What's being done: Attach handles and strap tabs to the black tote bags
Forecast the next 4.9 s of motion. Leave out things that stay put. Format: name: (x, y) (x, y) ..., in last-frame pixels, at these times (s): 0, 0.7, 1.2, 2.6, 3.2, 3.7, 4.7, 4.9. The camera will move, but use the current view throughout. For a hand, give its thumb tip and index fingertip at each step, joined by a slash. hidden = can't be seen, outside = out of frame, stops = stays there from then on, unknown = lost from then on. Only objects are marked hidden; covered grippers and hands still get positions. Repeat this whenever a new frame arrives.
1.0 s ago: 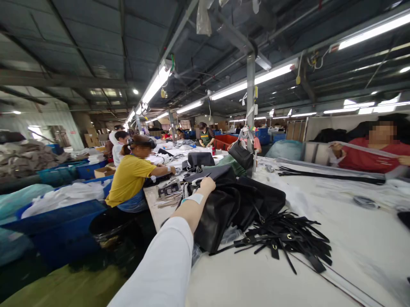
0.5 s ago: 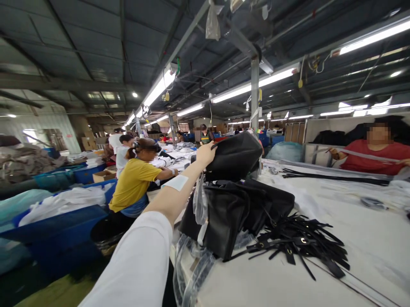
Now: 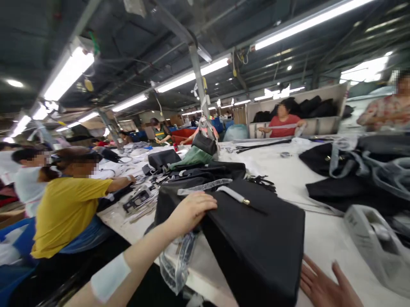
black tote bag: (253, 239) (241, 262) (252, 263) hidden (291, 242) (293, 242) (305, 247) (305, 247)
black strap tab with gold ring: hidden hidden hidden hidden (212, 196) (269, 247) outside (312, 297)
left hand: (205, 208)/(216, 207) (204, 248)/(203, 247) (220, 237)/(218, 235) (223, 210)/(222, 209) (215, 208)/(213, 207) (274, 264)/(271, 268) outside (293, 299)/(295, 305)
right hand: (324, 260)/(298, 255) (282, 218)/(283, 218) (330, 273)/(316, 256) unknown

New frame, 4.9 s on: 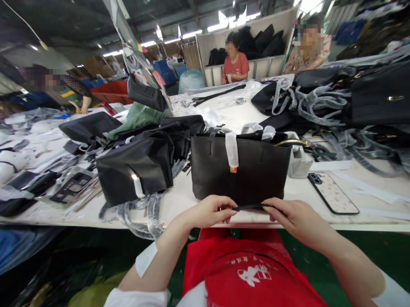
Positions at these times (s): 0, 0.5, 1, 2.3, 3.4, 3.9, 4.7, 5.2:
black strap tab with gold ring: (250, 207) (272, 153) (306, 144) (269, 178) (271, 187) (251, 177) (257, 175) (256, 172)
left hand: (237, 215)/(239, 216) (252, 147)/(258, 152) (256, 146)/(273, 148) (250, 175)/(246, 180) (245, 177)/(244, 170) (252, 182)/(247, 182) (256, 184)/(253, 187) (246, 176)/(255, 181)
right hand: (268, 210)/(261, 209) (290, 171)/(276, 172) (336, 148)/(333, 161) (272, 191)/(264, 188) (281, 209)/(267, 185) (252, 179)/(247, 177) (260, 179)/(251, 175) (261, 170)/(266, 188)

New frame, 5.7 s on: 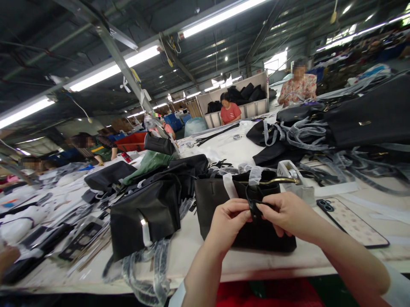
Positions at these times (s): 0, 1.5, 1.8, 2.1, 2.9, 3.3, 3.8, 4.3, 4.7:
black strap tab with gold ring: (254, 207) (257, 205) (267, 207) (260, 206) (261, 207) (253, 210) (250, 209) (260, 208) (270, 221)
left hand: (255, 213)/(257, 211) (259, 212)/(257, 211) (266, 211)/(262, 213) (255, 212)/(256, 216) (260, 215)/(260, 223) (255, 216)/(246, 219) (250, 225)/(246, 228) (266, 232)/(267, 239) (271, 242)/(266, 246)
right hand: (257, 206)/(266, 222) (264, 218)/(262, 214) (279, 214)/(277, 210) (272, 215)/(269, 211) (269, 203)/(267, 201) (265, 204)/(263, 204) (259, 209)/(258, 208) (264, 191)/(264, 192) (274, 207)/(277, 216)

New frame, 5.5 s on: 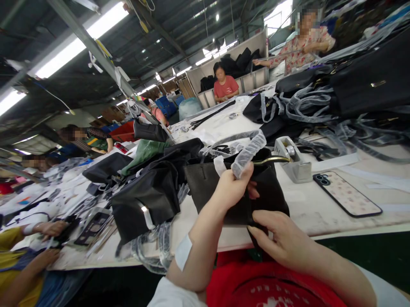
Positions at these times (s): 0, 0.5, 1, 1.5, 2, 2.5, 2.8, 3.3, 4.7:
black strap tab with gold ring: (254, 223) (257, 208) (264, 201) (245, 171) (246, 182) (246, 182) (246, 182) (246, 182) (252, 195)
white tissue paper strip: (334, 162) (334, 162) (334, 162) (334, 162) (339, 154) (344, 145) (298, 236) (254, 214) (247, 227)
left hand: (251, 165)/(249, 184) (243, 139)/(232, 157) (241, 153)/(236, 169) (246, 177)/(242, 179) (248, 212)/(246, 208) (263, 216)/(265, 217) (295, 219)/(291, 208) (264, 221)/(259, 226) (256, 219)/(260, 220)
right hand: (251, 226)/(263, 238) (256, 209)/(256, 223) (266, 206)/(259, 209) (299, 195)/(294, 200) (329, 165)/(326, 165) (350, 151)/(346, 154) (300, 217)/(299, 224) (260, 196)/(256, 190) (251, 193)/(259, 203)

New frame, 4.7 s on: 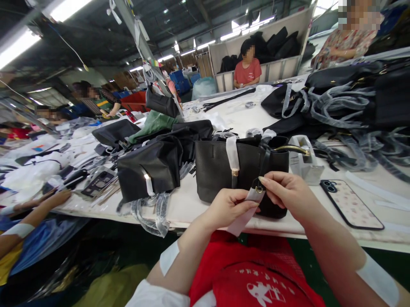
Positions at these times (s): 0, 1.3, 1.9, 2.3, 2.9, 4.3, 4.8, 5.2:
black strap tab with gold ring: (259, 182) (265, 185) (268, 180) (267, 174) (270, 159) (257, 165) (264, 159) (263, 160)
white tissue paper strip: (247, 211) (253, 223) (246, 225) (248, 218) (243, 210) (248, 168) (249, 181) (259, 165)
left hand: (259, 205)/(261, 207) (270, 208)/(273, 210) (269, 196)/(269, 198) (273, 189)/(272, 191) (266, 176)/(263, 191) (249, 165)/(250, 178) (251, 169)/(250, 180) (254, 166)/(252, 177)
right hand: (260, 179)/(264, 191) (264, 183)/(267, 192) (264, 182)/(271, 190) (266, 172)/(270, 181) (274, 162)/(265, 152) (257, 166)/(247, 158) (265, 160)/(261, 156) (268, 164)/(258, 158)

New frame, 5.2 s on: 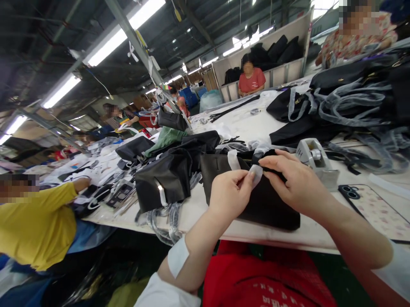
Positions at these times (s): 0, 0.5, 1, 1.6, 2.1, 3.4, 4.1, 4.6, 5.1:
black strap tab with gold ring: (264, 169) (252, 170) (247, 174) (241, 177) (242, 174) stops
white tissue paper strip: (255, 175) (250, 173) (245, 179) (237, 178) (239, 177) (239, 190) (239, 186) stops
piece of clear tape: hidden hidden hidden hidden hidden hidden (324, 162) (335, 183) (306, 185)
left hand: (255, 175)/(255, 185) (251, 173)/(251, 178) (244, 179)/(246, 180) (234, 173)/(237, 177) (237, 178)/(241, 178) (246, 179)/(248, 185) stops
right hand: (269, 172)/(259, 167) (267, 188)/(262, 192) (249, 178)/(252, 190) (245, 175)/(243, 185) (240, 174)/(244, 182) (270, 174)/(267, 177) (327, 164)/(327, 171) (334, 181)/(334, 186) (307, 186)/(307, 191)

